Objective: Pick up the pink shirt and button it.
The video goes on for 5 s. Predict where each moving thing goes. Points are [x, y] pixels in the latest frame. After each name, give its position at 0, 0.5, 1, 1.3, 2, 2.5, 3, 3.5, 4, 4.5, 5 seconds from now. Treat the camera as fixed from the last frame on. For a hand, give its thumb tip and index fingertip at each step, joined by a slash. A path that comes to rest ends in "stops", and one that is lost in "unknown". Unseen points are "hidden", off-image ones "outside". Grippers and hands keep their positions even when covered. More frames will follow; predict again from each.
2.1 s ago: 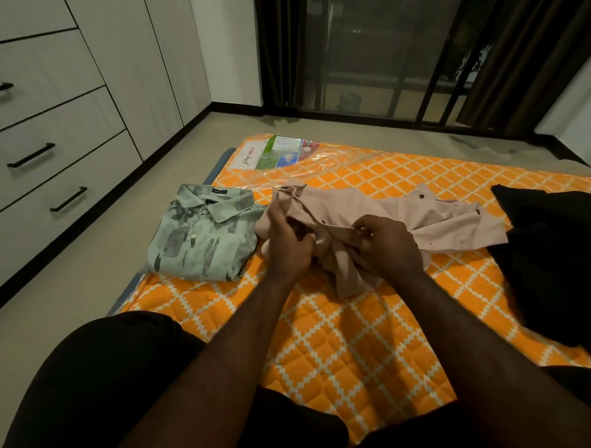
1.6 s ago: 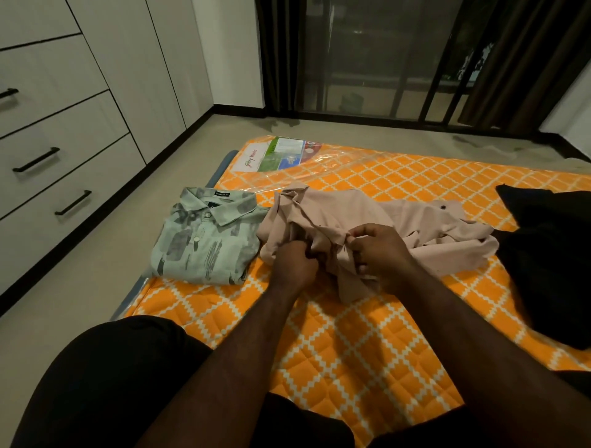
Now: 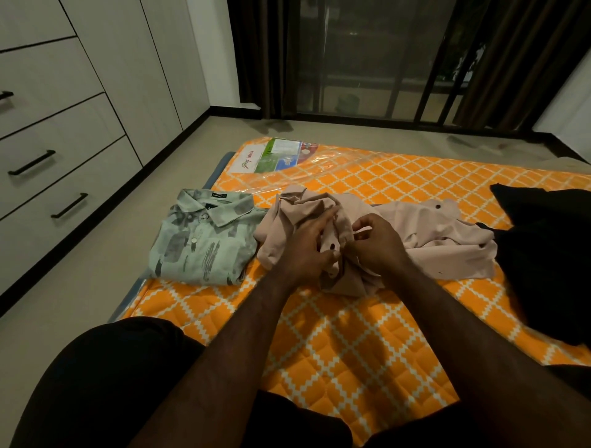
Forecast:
left hand: [338, 251]/[335, 207] [335, 238]/[336, 229] [333, 238]/[334, 223] [332, 238]/[331, 224] [331, 237]/[333, 221] [330, 242]/[335, 237] [336, 235]/[335, 236] [330, 239]/[333, 234] [333, 228]/[329, 235] [346, 222]/[338, 233] [343, 228]/[350, 223]
right hand: [341, 238]/[352, 230] [347, 241]/[360, 242] [347, 247]/[347, 243] [341, 245]/[351, 234] [337, 245]/[348, 236] [337, 249]/[348, 235] [345, 239]/[358, 233] [345, 231]/[345, 221] [345, 234]/[358, 225] [351, 229]/[362, 223] [358, 216]/[369, 212]

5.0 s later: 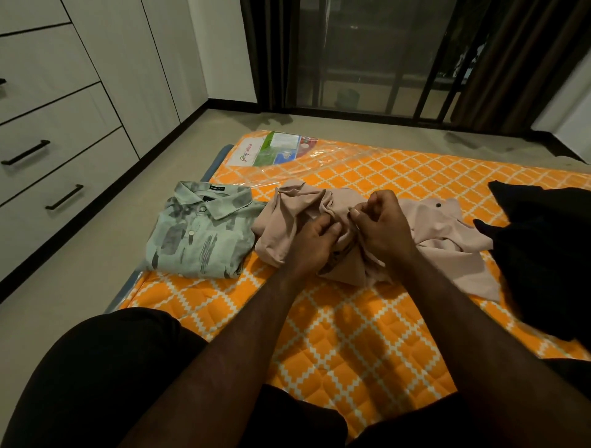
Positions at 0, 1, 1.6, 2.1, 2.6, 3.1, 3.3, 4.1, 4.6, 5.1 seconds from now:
pink button-up shirt: [347, 229] [358, 235] [354, 231] [347, 230] [356, 233] [366, 235] stops
left hand: [341, 223]/[348, 217] [330, 263]/[332, 257] [329, 219]/[327, 223] [329, 209]/[325, 214] [352, 247]/[346, 237] [355, 252]/[355, 240] [355, 248]/[357, 233] [352, 239]/[356, 223] [347, 249]/[362, 219] [354, 254]/[365, 240]
right hand: [356, 211]/[368, 206] [363, 264]/[364, 259] [371, 214]/[370, 208] [355, 237]/[353, 230] [367, 247]/[364, 240] [363, 248]/[384, 226] [364, 242]/[386, 225] [363, 237]/[367, 229] [361, 247]/[369, 232] [360, 254]/[371, 234]

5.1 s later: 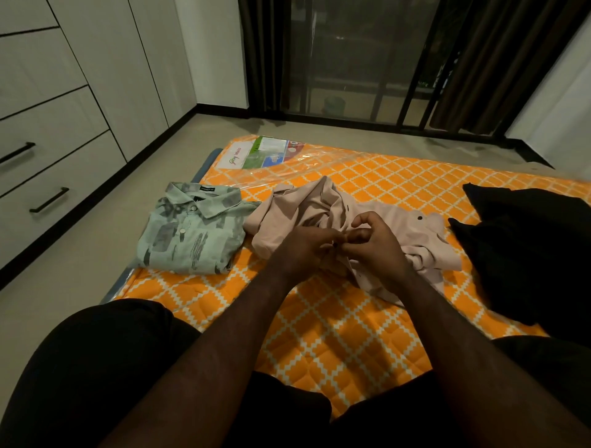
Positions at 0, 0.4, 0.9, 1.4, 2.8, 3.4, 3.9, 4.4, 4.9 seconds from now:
left hand: [336, 249]/[347, 235] [331, 245]/[333, 238] [326, 237]/[330, 234] [335, 242]/[335, 236] [332, 228]/[333, 233] [324, 238]/[324, 242] [323, 236]/[323, 238] [325, 228]/[328, 229] [312, 247]/[310, 241]
right hand: [342, 249]/[351, 230] [342, 239]/[349, 231] [338, 243]/[347, 233] [340, 248]/[350, 237] [342, 232]/[351, 234] [337, 241]/[344, 240] [336, 241]/[338, 241] [332, 234]/[330, 230] [355, 219]/[354, 213]

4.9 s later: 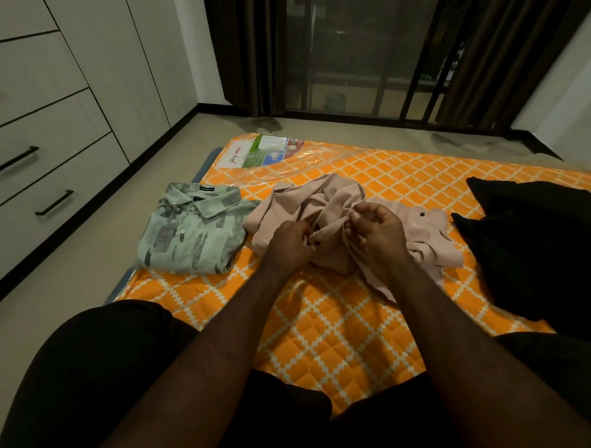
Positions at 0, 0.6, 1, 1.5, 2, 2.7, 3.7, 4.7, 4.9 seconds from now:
pink button-up shirt: [338, 233] [344, 234] [344, 232] [340, 238] [344, 247] [333, 252] [334, 255] stops
left hand: [312, 246]/[310, 239] [314, 245]/[316, 244] [322, 249]/[324, 243] [326, 195]/[324, 191] [332, 223]/[326, 225] [324, 228]/[328, 221] [325, 235]/[325, 210] [314, 236]/[317, 218] [316, 236]/[320, 232]
right hand: [354, 216]/[353, 210] [348, 283]/[359, 273] [334, 255]/[344, 258] [351, 217]/[353, 217] [347, 228]/[348, 225] [329, 224]/[335, 225] [332, 232]/[332, 226] [331, 238]/[345, 231] [333, 236]/[349, 231]

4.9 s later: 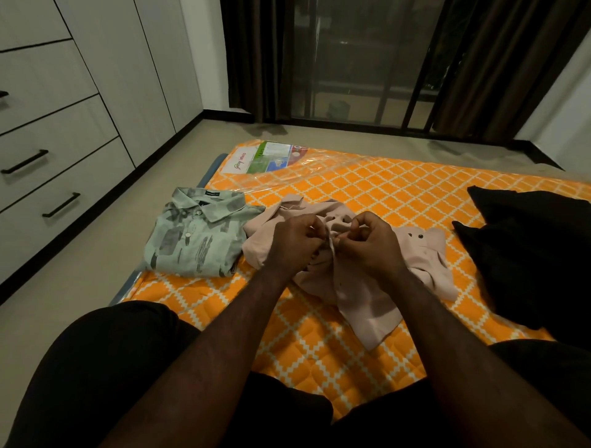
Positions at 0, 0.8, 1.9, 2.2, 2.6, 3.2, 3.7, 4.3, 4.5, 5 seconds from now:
pink button-up shirt: [338, 261] [335, 260] [339, 259] [339, 256] [345, 243] [346, 239] [355, 239] [355, 255] [346, 254] [334, 255]
left hand: [319, 241]/[323, 237] [326, 234]/[332, 236] [333, 240]/[327, 231] [320, 253]/[318, 251] [324, 236]/[321, 233] [316, 212]/[319, 209] [346, 189]/[341, 190] [351, 248]/[346, 249] [340, 242]/[333, 248] [331, 237]/[324, 231]
right hand: [336, 241]/[352, 236] [337, 237]/[350, 237] [345, 233]/[349, 227] [348, 228]/[355, 227] [353, 208]/[356, 209] [369, 191]/[372, 194] [383, 191]/[378, 192] [355, 212]/[351, 209] [348, 224]/[343, 204] [335, 241]/[340, 246]

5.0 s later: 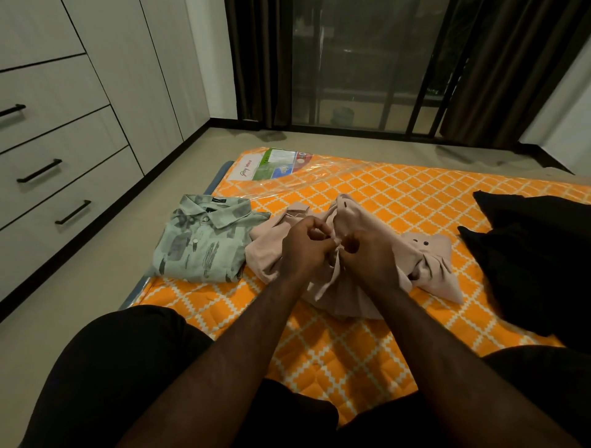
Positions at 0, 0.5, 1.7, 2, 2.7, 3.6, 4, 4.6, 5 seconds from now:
left hand: [336, 243]/[328, 238] [336, 242]/[336, 232] [333, 240]/[336, 233] [331, 241]/[330, 234] [331, 240]/[336, 217] [337, 236]/[347, 229] [339, 236]/[339, 231] [342, 242]/[346, 233] [326, 241]/[335, 229]
right hand: [339, 247]/[345, 252] [352, 241]/[345, 240] [341, 239]/[349, 231] [339, 244]/[346, 235] [341, 248]/[350, 243] [349, 239]/[353, 238] [348, 241]/[351, 240] [349, 244]/[353, 242] [355, 228]/[352, 225]

